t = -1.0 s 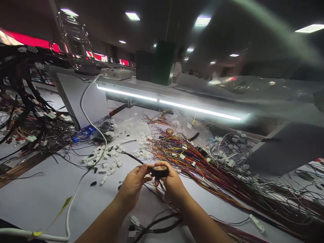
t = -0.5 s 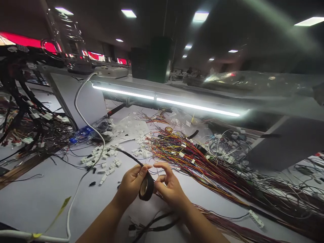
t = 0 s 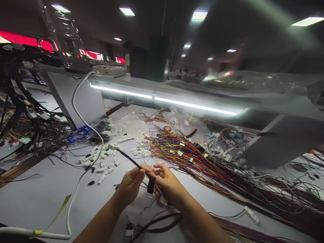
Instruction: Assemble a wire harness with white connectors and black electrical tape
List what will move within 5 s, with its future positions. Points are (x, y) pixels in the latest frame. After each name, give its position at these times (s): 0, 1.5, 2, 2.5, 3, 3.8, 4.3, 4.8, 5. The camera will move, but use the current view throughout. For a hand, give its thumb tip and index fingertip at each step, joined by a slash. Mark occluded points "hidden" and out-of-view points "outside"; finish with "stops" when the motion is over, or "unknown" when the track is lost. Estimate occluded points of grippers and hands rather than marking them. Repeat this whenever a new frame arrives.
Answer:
black electrical tape roll: (151, 185) hidden outside outside outside outside hidden hidden hidden
branched wire harness with white connectors: (167, 204) (176, 196) (176, 206) (180, 236) (172, 237) (173, 242) (171, 234) (169, 233) (169, 229)
left hand: (144, 170)/(151, 174) (151, 167)/(150, 173) (151, 214)/(161, 217) outside outside outside (142, 222)/(141, 230) (114, 230)/(133, 208) (132, 207)/(137, 202)
right hand: (153, 177)/(155, 168) outside outside (187, 221)/(180, 211) (175, 222)/(167, 214) (175, 235)/(172, 231) (176, 235)/(169, 223) outside (175, 232)/(169, 232)

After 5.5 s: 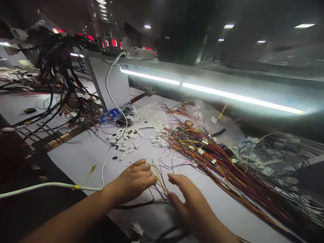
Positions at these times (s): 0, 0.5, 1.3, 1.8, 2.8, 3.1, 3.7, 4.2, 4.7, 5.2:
branched wire harness with white connectors: (168, 205) (150, 189) (161, 178) (160, 176) (156, 178) (157, 178) (157, 178) (156, 175) (151, 169) (153, 172)
left hand: (151, 179)/(149, 186) (130, 166)/(135, 167) (154, 166)/(156, 165) (153, 135)/(155, 130) (136, 143)/(136, 133) (135, 147)/(136, 137) (127, 158)/(130, 143) (133, 151)/(134, 139) (158, 130)/(159, 125) (157, 132)/(157, 124)
right hand: (171, 193)/(166, 177) (133, 168)/(132, 162) (163, 145)/(161, 145) (159, 145)/(155, 148) (153, 151)/(150, 154) (153, 151)/(150, 154) (152, 151)/(149, 155) (151, 151)/(149, 155) (147, 156)/(144, 158) (148, 159)/(143, 158)

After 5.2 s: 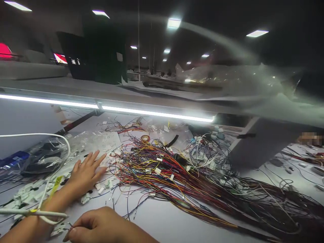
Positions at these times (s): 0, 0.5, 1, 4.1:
clear plastic bag: (47, 158) (47, 158) (32, 170) hidden
left hand: (105, 168)/(106, 156) (66, 180)/(69, 166) (58, 168)/(47, 150) unknown
right hand: (71, 241)/(67, 238) (73, 238)/(69, 238) (75, 240)/outside (64, 234)/(73, 222)

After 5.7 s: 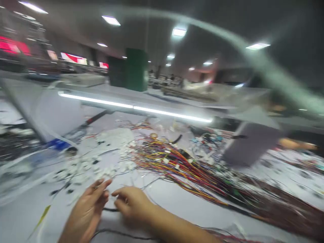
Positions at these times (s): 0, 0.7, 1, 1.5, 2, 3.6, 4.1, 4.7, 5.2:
black electrical tape roll: hidden hidden hidden hidden hidden hidden hidden (182, 229) (120, 196)
branched wire harness with white connectors: (147, 233) (119, 220) (119, 219) (124, 221) (127, 218) (151, 226) (155, 226) (159, 225) (141, 225)
left hand: (106, 184)/(104, 181) (104, 188)/(109, 189) (104, 189)/(109, 194) (106, 190)/(114, 188) (97, 188)/(101, 187) (107, 190)/(106, 190) unknown
right hand: (114, 205)/(109, 196) (112, 190)/(112, 194) (112, 192)/(110, 198) (113, 194)/(114, 199) (108, 199)/(107, 204) unknown

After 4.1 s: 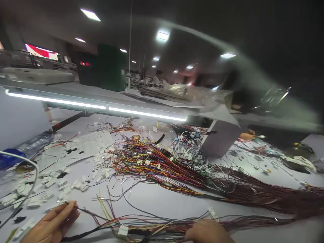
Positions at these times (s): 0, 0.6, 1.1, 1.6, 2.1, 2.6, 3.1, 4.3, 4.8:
black electrical tape roll: hidden (161, 229) (92, 208) (84, 204) (80, 211) (65, 233) (75, 222) (102, 204) (106, 205)
branched wire harness with white connectors: (134, 232) (139, 231) (117, 236) (99, 237) (104, 236) outside outside (104, 230) (98, 233)

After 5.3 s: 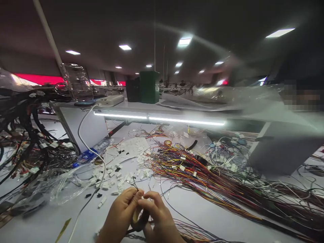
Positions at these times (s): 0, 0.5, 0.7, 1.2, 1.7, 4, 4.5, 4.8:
black electrical tape roll: (140, 219) (145, 221) (141, 225) (144, 231) hidden hidden hidden hidden
branched wire harness with white connectors: (165, 235) (174, 240) (168, 239) outside outside (173, 228) (183, 241) outside
left hand: (143, 193)/(142, 203) (152, 208)/(155, 214) (155, 197)/(156, 204) (149, 200)/(152, 208) (158, 221)/(162, 229) (153, 202)/(151, 221) (150, 217)/(150, 224) (138, 216)/(140, 225)
right hand: (146, 218)/(140, 204) (147, 213)/(145, 210) (152, 219)/(146, 205) (149, 224)/(142, 213) (149, 224)/(147, 223) unknown

